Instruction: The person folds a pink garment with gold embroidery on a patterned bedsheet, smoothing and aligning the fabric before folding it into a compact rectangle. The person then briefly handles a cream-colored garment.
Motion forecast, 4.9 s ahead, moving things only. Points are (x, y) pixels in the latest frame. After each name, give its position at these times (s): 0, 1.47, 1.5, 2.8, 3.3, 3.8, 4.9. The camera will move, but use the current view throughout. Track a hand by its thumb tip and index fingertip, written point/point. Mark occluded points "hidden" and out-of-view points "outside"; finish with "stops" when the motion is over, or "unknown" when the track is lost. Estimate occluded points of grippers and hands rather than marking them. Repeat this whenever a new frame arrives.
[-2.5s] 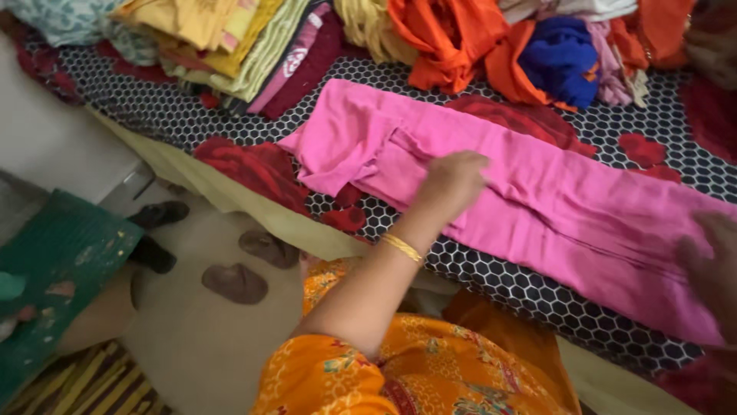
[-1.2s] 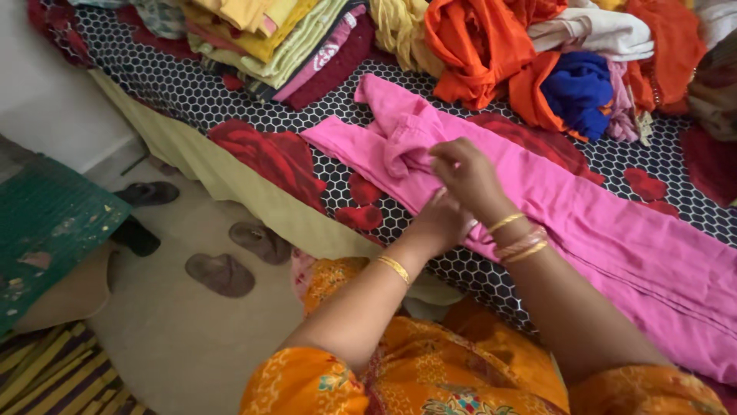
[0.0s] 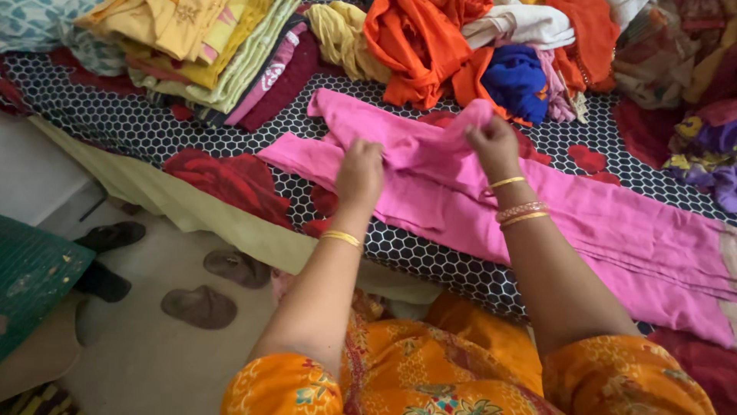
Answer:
pink garment with gold embroidery: (518, 213) (508, 198) (513, 201) (515, 212) (505, 202) (494, 196) (469, 191)
left hand: (376, 153)/(380, 145) (363, 112)/(349, 98) (360, 111)/(345, 97) (461, 193)/(458, 165) (550, 254)/(556, 220) (558, 255)/(566, 223) (496, 190)/(510, 161)
right hand: (470, 124)/(473, 125) (443, 191)/(444, 166) (444, 191)/(445, 166) (729, 279)/outside outside outside (545, 286)/(556, 282)

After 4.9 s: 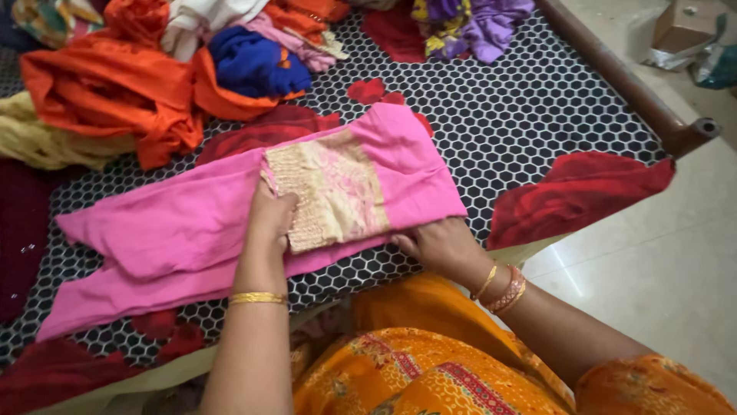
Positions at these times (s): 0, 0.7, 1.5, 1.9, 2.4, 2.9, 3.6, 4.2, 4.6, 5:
pink garment with gold embroidery: (276, 213) (261, 211) (239, 217) (247, 220) (238, 226) (233, 224) (236, 227) (240, 223) (242, 225) (234, 221)
left hand: (301, 190)/(293, 156) (294, 201)/(278, 175) (413, 216)/(413, 216) (415, 257)/(402, 213) (403, 267)/(394, 231) (316, 270)/(314, 253) (319, 258)/(317, 245) (299, 268)/(296, 254) (314, 275)/(312, 261) (311, 219)/(301, 193)
right hand: (397, 241)/(403, 228) (404, 271)/(395, 259) (377, 111)/(384, 108) (342, 128)/(341, 120) (309, 138)/(316, 132) (304, 151)/(311, 147) (286, 143)/(295, 139) (292, 144)/(302, 149) (280, 137)/(287, 134) (304, 136)/(295, 113)

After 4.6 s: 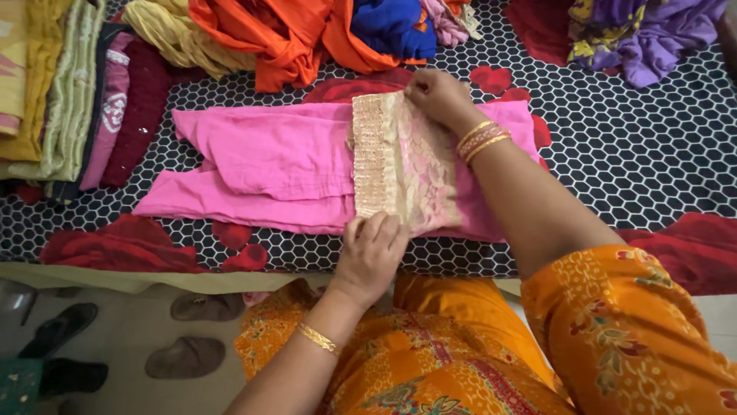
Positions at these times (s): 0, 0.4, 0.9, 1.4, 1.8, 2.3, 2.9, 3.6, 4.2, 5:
pink garment with gold embroidery: (346, 167) (347, 161) (348, 167) (349, 164) (349, 162) (349, 164) (349, 160) (352, 162) (316, 174) (249, 157)
left hand: (400, 238)/(404, 224) (424, 184)/(423, 156) (410, 161)/(396, 131) (509, 275)/(535, 218) (557, 276)/(556, 216) (551, 219)/(547, 212) (564, 222)/(569, 212) (478, 214)/(463, 167) (359, 179)/(337, 145) (224, 152)/(224, 139)
right hand: (406, 94)/(411, 93) (438, 99)/(438, 74) (498, 122)/(506, 95) (518, 107)/(526, 98) (520, 104)/(519, 94) (512, 111)/(518, 105) (516, 108)/(520, 106) (525, 103)/(531, 87) (440, 149)/(445, 103) (306, 104)/(305, 64)

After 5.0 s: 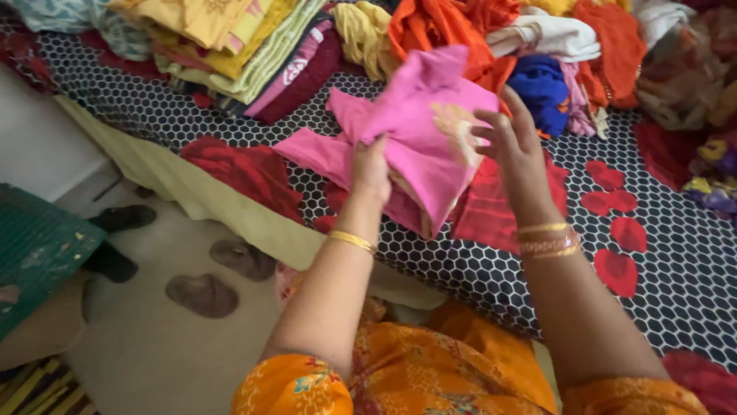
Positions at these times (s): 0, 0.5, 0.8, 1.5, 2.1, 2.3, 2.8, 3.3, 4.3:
pink garment with gold embroidery: (409, 144) (379, 151) (375, 143) (368, 143) (370, 143) (392, 119) (515, 160) (519, 171) (565, 187)
left hand: (385, 132)/(388, 123) (332, 134)/(324, 124) (313, 150)/(294, 134) (410, 127)/(399, 103) (397, 134)/(387, 116) (387, 129)/(380, 130) (424, 123)/(457, 117) (470, 136)/(471, 114) (572, 218)/(579, 182)
right hand: (494, 123)/(501, 95) (422, 185)/(427, 155) (413, 187)/(414, 157) (425, 150)/(434, 126) (424, 144)/(423, 133) (430, 102)/(429, 88) (622, 193)/(591, 179) (602, 174)/(617, 145) (580, 189)/(589, 164)

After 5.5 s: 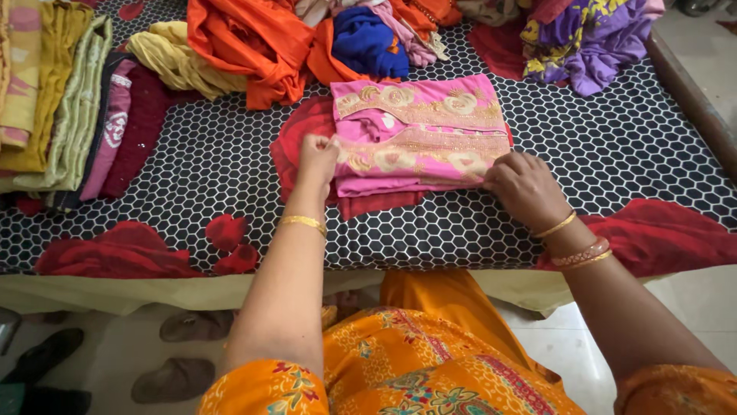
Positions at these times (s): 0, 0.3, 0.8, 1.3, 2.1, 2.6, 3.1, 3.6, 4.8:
pink garment with gold embroidery: (419, 134) (423, 135) (416, 128) (416, 149) (416, 147) (416, 148) (415, 153) (419, 148) (420, 149)
left hand: (340, 143)/(331, 141) (340, 155)/(326, 146) (403, 182)/(394, 163) (332, 113)/(322, 111) (326, 97)/(322, 97) (346, 105)/(344, 95) (337, 99)/(328, 94) (447, 111)/(439, 91) (430, 118)/(423, 93)
right hand: (485, 185)/(489, 179) (485, 190)/(490, 184) (442, 165)/(440, 148) (478, 86)/(476, 79) (486, 82)/(488, 84) (483, 84)/(483, 85) (476, 90)/(478, 78) (466, 101)/(460, 86) (457, 102)/(457, 81)

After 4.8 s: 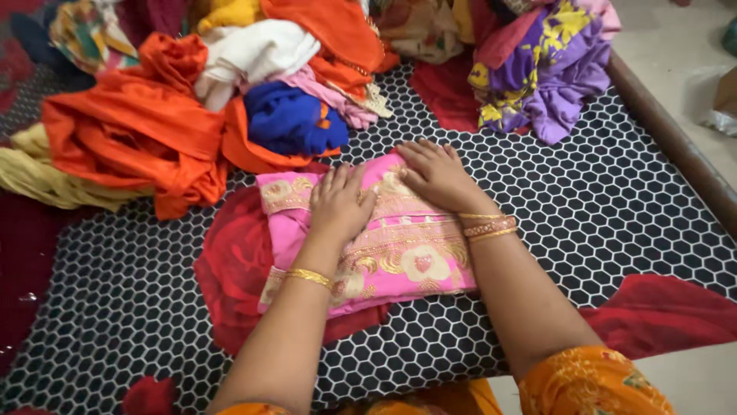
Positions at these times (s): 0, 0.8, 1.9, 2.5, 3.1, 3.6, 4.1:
pink garment with gold embroidery: (368, 231) (389, 236) (390, 228) outside outside outside outside
left hand: (373, 193)/(361, 162) (333, 206)/(316, 180) (324, 230)/(310, 198) outside outside outside outside
right hand: (400, 174)/(398, 146) (427, 190)/(429, 159) (463, 244)/(455, 208) outside outside outside outside

